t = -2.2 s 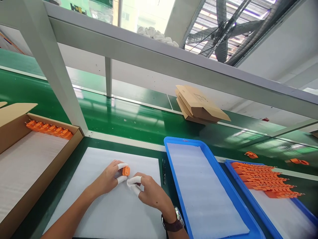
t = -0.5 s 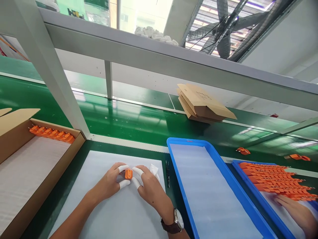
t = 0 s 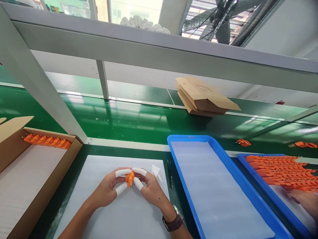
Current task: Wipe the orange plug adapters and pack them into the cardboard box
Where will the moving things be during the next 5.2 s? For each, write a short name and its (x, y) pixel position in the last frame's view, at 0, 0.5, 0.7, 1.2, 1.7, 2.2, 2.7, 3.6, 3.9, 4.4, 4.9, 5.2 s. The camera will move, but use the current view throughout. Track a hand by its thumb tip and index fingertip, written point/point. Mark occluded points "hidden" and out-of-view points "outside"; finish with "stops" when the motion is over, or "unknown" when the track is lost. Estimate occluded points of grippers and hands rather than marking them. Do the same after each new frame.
orange plug adapter: (130, 179) (131, 179) (131, 180) (132, 174) (130, 174) (124, 169) (129, 175) (128, 178) (123, 172) (127, 176) stops
white wiping cloth: (156, 172) (156, 172) (156, 172) (156, 172) (156, 172) (155, 168) (137, 175) (132, 187) (134, 183) (139, 179) (148, 171) (149, 169)
left hand: (128, 183)/(134, 170) (128, 178)/(133, 174) (128, 180)/(133, 175) (127, 179)/(131, 167) (126, 177)/(130, 166) (115, 175)/(124, 162) (128, 179)/(132, 168) (121, 180)/(129, 173) (125, 176)/(126, 168) (128, 180)/(130, 170) (125, 182)/(128, 168) (127, 182)/(128, 166)
right hand: (135, 179)/(129, 170) (136, 180)/(132, 173) (137, 181)/(132, 175) (134, 179)/(132, 168) (137, 177)/(134, 168) (160, 176)/(152, 172) (142, 180)/(135, 172) (135, 185)/(127, 177) (139, 185)/(131, 178) (144, 182)/(137, 174) (152, 174)/(147, 169) (151, 171)/(148, 165)

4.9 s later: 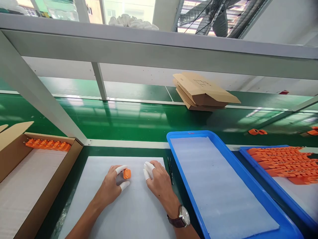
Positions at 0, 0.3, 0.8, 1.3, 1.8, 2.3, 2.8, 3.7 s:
white wiping cloth: (148, 169) (148, 167) (135, 178) (135, 179) (139, 174) (152, 166) (137, 177) (155, 170)
left hand: (126, 181)/(128, 167) (127, 181)/(128, 165) (130, 180)/(132, 172) (132, 182)/(134, 173) (131, 182)/(133, 173) (130, 183)/(133, 173) (131, 182)/(134, 172) (132, 185)/(133, 171)
right hand: (151, 172)/(146, 167) (151, 169)/(147, 164) (141, 181)/(131, 176) (143, 181)/(132, 178) (148, 179)/(136, 175) (158, 172)/(149, 166) (141, 179)/(134, 176) (156, 172)/(155, 170)

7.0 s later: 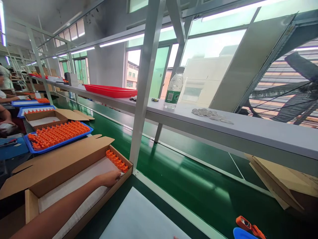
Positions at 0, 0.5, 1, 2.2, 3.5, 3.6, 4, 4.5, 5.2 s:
orange plug adapter: (249, 227) (249, 227) (249, 227) (238, 214) (195, 236) (195, 236) outside outside (196, 234)
left hand: (120, 182)/(119, 183) (120, 184)/(118, 183) (127, 174)/(126, 176) (202, 208)/(198, 196) outside/(174, 236) outside/(174, 237) outside/(172, 233) outside/(172, 237) outside/(166, 225)

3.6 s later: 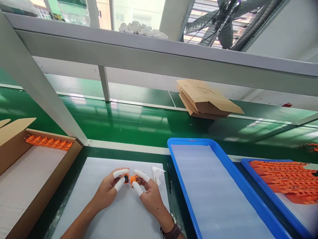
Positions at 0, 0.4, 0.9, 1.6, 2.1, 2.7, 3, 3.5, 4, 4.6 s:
orange plug adapter: (130, 179) (132, 182) (133, 194) (130, 177) (129, 168) (128, 174) (132, 181) (127, 175) (124, 169) (133, 175)
left hand: (125, 178)/(130, 171) (127, 181)/(129, 169) (128, 184)/(129, 172) (126, 179)/(124, 167) (125, 179)/(123, 164) (123, 175)/(119, 162) (126, 180)/(124, 165) (124, 177)/(122, 165) (122, 172)/(118, 162) (125, 177)/(123, 163)
right hand: (134, 182)/(134, 171) (135, 180)/(135, 170) (134, 182)/(135, 171) (140, 182)/(135, 170) (140, 181)/(135, 168) (139, 182)/(137, 167) (138, 180)/(138, 167) (140, 178)/(138, 167) (143, 190)/(132, 179) (138, 183)/(138, 166)

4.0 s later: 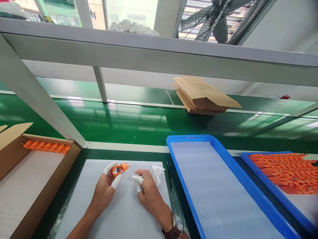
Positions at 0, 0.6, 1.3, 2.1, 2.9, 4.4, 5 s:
orange plug adapter: (120, 169) (126, 174) (129, 179) (127, 178) (128, 182) (127, 184) (125, 183)
left hand: (121, 173)/(117, 163) (125, 178)/(122, 163) (127, 183)/(129, 170) (126, 182)/(129, 170) (125, 185)/(132, 176) (128, 188)/(132, 178) (126, 188)/(130, 178)
right hand: (143, 189)/(131, 179) (138, 182)/(137, 165) (134, 183)/(133, 172) (134, 184)/(131, 175) (130, 187)/(128, 179) (134, 187)/(127, 184) (135, 189)/(129, 180)

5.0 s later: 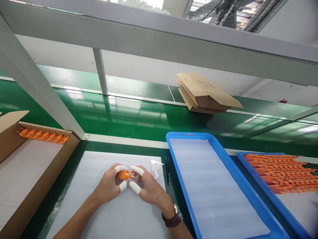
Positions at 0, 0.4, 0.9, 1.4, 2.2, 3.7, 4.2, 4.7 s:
orange plug adapter: (124, 175) (118, 168) (121, 170) (121, 171) (126, 179) (127, 176) (129, 179) (127, 175)
left hand: (125, 179)/(130, 171) (121, 170)/(121, 161) (123, 173)/(124, 164) (123, 176)/(125, 165) (126, 183)/(131, 173) (125, 180)/(131, 170) (127, 182)/(134, 173) (126, 180)/(131, 170)
right hand: (134, 181)/(129, 172) (142, 184)/(133, 182) (138, 180)/(132, 180) (136, 181)/(132, 178) (133, 181)/(128, 177) (131, 178)/(128, 169) (135, 173)/(130, 176) (156, 170)/(148, 165)

